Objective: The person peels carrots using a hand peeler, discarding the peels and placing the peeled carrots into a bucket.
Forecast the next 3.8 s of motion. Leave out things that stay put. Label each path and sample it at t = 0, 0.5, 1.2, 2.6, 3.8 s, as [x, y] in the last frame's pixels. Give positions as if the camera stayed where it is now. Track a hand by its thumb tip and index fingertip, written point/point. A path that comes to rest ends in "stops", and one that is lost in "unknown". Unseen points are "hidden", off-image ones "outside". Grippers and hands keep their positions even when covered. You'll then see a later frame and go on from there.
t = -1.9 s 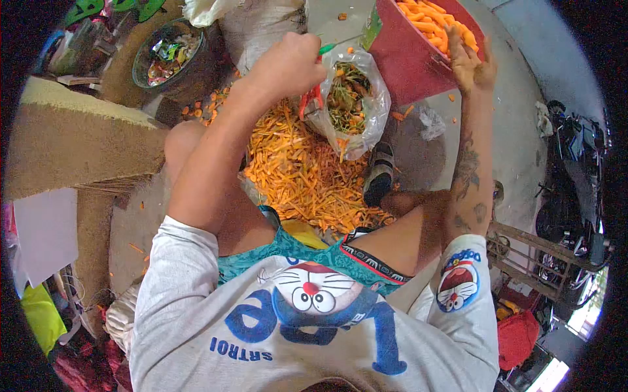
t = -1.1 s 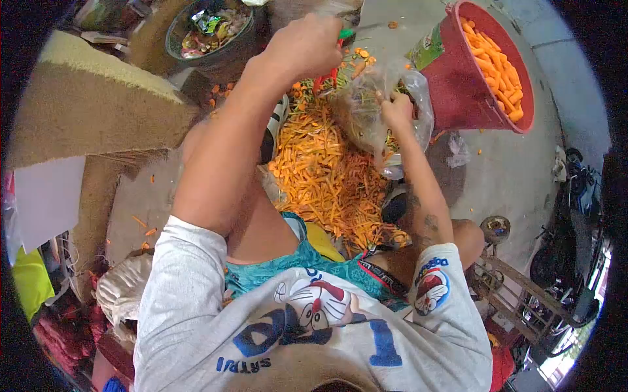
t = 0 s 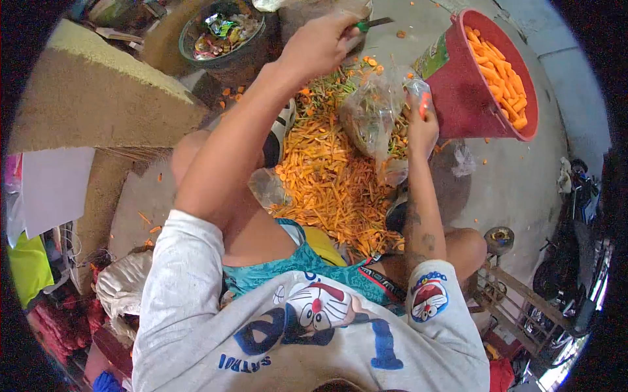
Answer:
green-handled knife: [367, 24] [366, 69] [364, 107] [369, 132] [351, 118]
orange hand peeler: [424, 103] [394, 90] [398, 88] [403, 134] [463, 130]
clear plastic bag of unpeeled carrots: [381, 120] [388, 120] [390, 124] [396, 122] [405, 130]
left hand: [361, 33]/[353, 26] [350, 80]/[349, 75] [361, 116]/[358, 114] [368, 141]/[364, 135] [354, 125]/[352, 123]
right hand: [411, 102]/[410, 106] [389, 100]/[389, 98] [387, 97]/[388, 97] [398, 140]/[403, 137] [461, 135]/[463, 136]

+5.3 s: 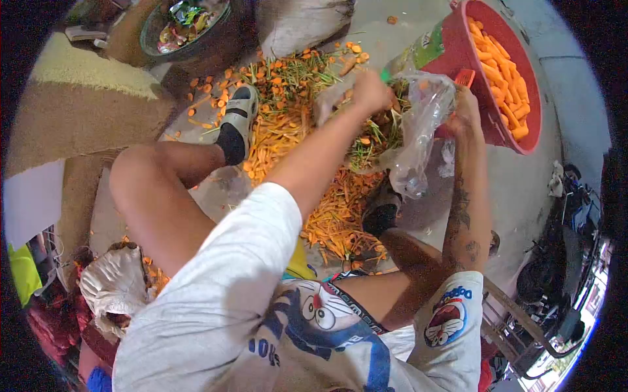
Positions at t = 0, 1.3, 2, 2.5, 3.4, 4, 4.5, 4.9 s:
green-handled knife: [386, 74] [390, 112] [444, 79] [419, 52] outside [423, 66] [430, 71] [438, 95]
orange hand peeler: [464, 79] [496, 187] [435, 143] [352, 47] [422, 70] [454, 136] [455, 139] [450, 114]
clear plastic bag of unpeeled carrots: [388, 125] [389, 152] [361, 179] [375, 127] [380, 162] stops
carrot with long green stems: hidden hidden hidden hidden [446, 137] [474, 199] [445, 218] [444, 213]
left hand: [386, 88]/[380, 81] [396, 127]/[393, 111] [442, 140]/[437, 111] [344, 12]/[346, 1] [421, 22]/[402, 24] [470, 111]/[450, 106] [464, 106]/[451, 96] [449, 76]/[426, 71]
right hand: [446, 81]/[433, 79] [486, 178]/[483, 179] [488, 146]/[408, 110] [395, 176]/[403, 165] [452, 138]/[441, 123] [491, 201]/[493, 177] [465, 209]/[449, 176] [465, 209]/[450, 179]

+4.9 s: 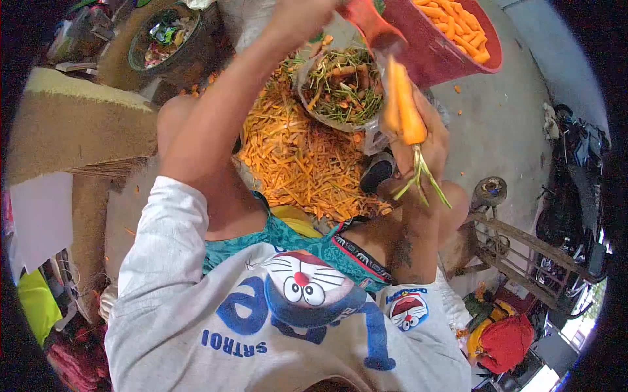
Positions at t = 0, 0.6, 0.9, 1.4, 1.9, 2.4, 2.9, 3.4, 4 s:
green-handled knife: [350, 10] [364, 28] [368, 47] [343, 24] [317, 4] [344, 32] [293, 6] [348, 48] [377, 89]
orange hand peeler: [371, 24] [399, 81] [402, 95] [370, 33] [373, 40] [389, 81] [352, 21] [388, 90] [335, 130]
carrot with long green stems: [407, 106] [412, 114] [414, 119] [402, 111] [406, 103] [406, 120] [397, 109] [411, 107] [396, 110]
left hand: outside/[341, 3] [395, 54]/[378, 42] [401, 61]/[387, 52] outside [366, 23]/[354, 22] [392, 62]/[378, 45] outside [389, 69]/[377, 55] [348, 95]/[355, 78]
right hand: [422, 93]/[401, 78] [430, 94]/[406, 78] [426, 91]/[402, 73] [420, 96]/[393, 80] [421, 96]/[390, 77] [421, 98]/[395, 85] [417, 104]/[389, 87] [427, 98]/[398, 84] [394, 106]/[392, 106]

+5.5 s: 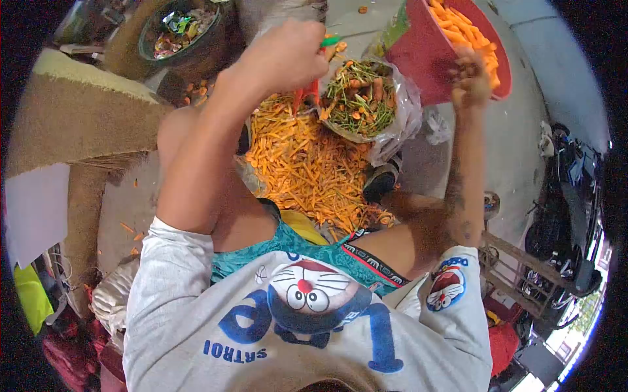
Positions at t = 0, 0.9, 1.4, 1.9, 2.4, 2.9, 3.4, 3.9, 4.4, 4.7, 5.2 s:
green-handled knife: [335, 40] [333, 23] [347, 10] [403, 31] [413, 40] [412, 51] [412, 63] [371, 21] [376, 24] [351, 11] [409, 72]
orange hand peeler: [307, 95] [303, 78] [340, 48] [431, 86] [437, 97] [407, 36] [438, 114] [420, 58] [420, 66] [407, 40] [441, 119]
carrot with short pale stems: hidden [362, 102] [480, 82] [442, 116] [441, 133] [437, 125] [449, 127] [435, 128] [444, 123] [440, 128] [445, 130]
left hand: [316, 58]/[310, 49] [312, 35]/[307, 29] [344, 25]/[334, 12] [432, 68]/[421, 63] [438, 62]/[428, 51] [398, 14]/[384, 20] [434, 79]/[420, 64] [419, 40]/[407, 39] [411, 48]/[399, 41] [397, 25]/[384, 24] [441, 86]/[429, 77]
right hand: [476, 55]/[465, 47] [361, 104]/[362, 110] [493, 93]/[480, 77] [459, 104]/[439, 91] [456, 113]/[436, 99] [452, 120]/[430, 105] [459, 110]/[436, 94] [453, 116]/[429, 103] [461, 122]/[440, 109] [461, 128]/[436, 116] [457, 114]/[434, 98]

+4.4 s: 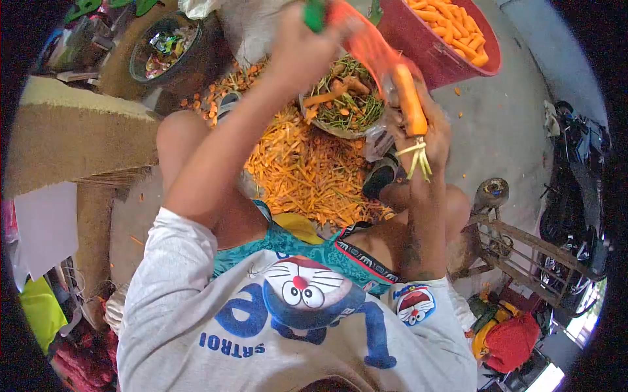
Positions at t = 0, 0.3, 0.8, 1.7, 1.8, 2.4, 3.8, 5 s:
green-handled knife: [316, 14] [290, 8] [351, 51] [351, 81] [352, 70] [385, 84] outside [320, 7]
orange hand peeler: [371, 45] [353, 22] [396, 94] [321, 123] [331, 113] [375, 104] [287, 18] [375, 35]
carrot with short pale stems: [410, 100] [404, 106] [412, 107] [402, 111] [424, 104] [399, 96] hidden hidden
thick stemless carrot: hidden hidden hidden hidden hidden hidden [396, 53] [415, 107]
left hand: [357, 29]/[345, 25] [338, 10]/[327, 12] [388, 58]/[376, 53] [326, 98]/[330, 84] [329, 92]/[331, 76] [357, 98]/[360, 73] [275, 8]/outside [364, 12]/[352, 13]
right hand: [429, 97]/[403, 86] [428, 102]/[396, 93] [421, 87]/[395, 75] [394, 103]/[391, 98] [429, 95]/[423, 87] [405, 93]/[397, 84] [411, 52]/[399, 47] [439, 97]/[414, 79]

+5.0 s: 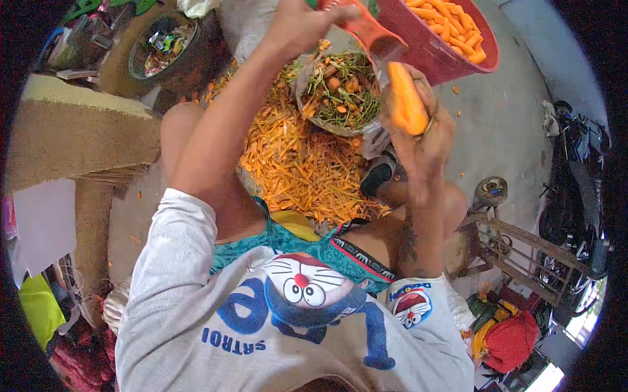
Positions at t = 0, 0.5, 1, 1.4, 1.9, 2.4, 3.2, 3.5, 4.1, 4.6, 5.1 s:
green-handled knife: [313, 3] [356, 39] [306, 9] [294, 5] [342, 41] [293, 4] [305, 8] [349, 51] [284, 3] [335, 34] hidden
orange hand peeler: [367, 29] [393, 80] [367, 36] [358, 25] [387, 84] [355, 28] [360, 38] [387, 89] [349, 22] [380, 77] [350, 29]
thick stemless carrot: [407, 99] [412, 103] [405, 101] [404, 96] [405, 105] [395, 99] [391, 99] [402, 109] [399, 99] [403, 114] [399, 103]
left hand: [356, 7]/[344, 8] [397, 73]/[386, 48] [363, 21]/[349, 9] [344, 18]/[331, 10] [388, 72]/[376, 48] [346, 3]/outside [347, 18]/[338, 4] [381, 61]/[366, 38] [335, 1]/[326, 1] [376, 50]/[364, 37] [352, 16]/[340, 9]
right hand: [432, 89]/[407, 71] [435, 89]/[405, 67] [427, 88]/[406, 69] [422, 89]/[396, 69] [416, 82]/[399, 63] [417, 82]/[393, 64] [413, 85]/[393, 66] [418, 87]/[393, 68] [425, 91]/[394, 71] [422, 88]/[403, 69] [421, 94]/[396, 73]

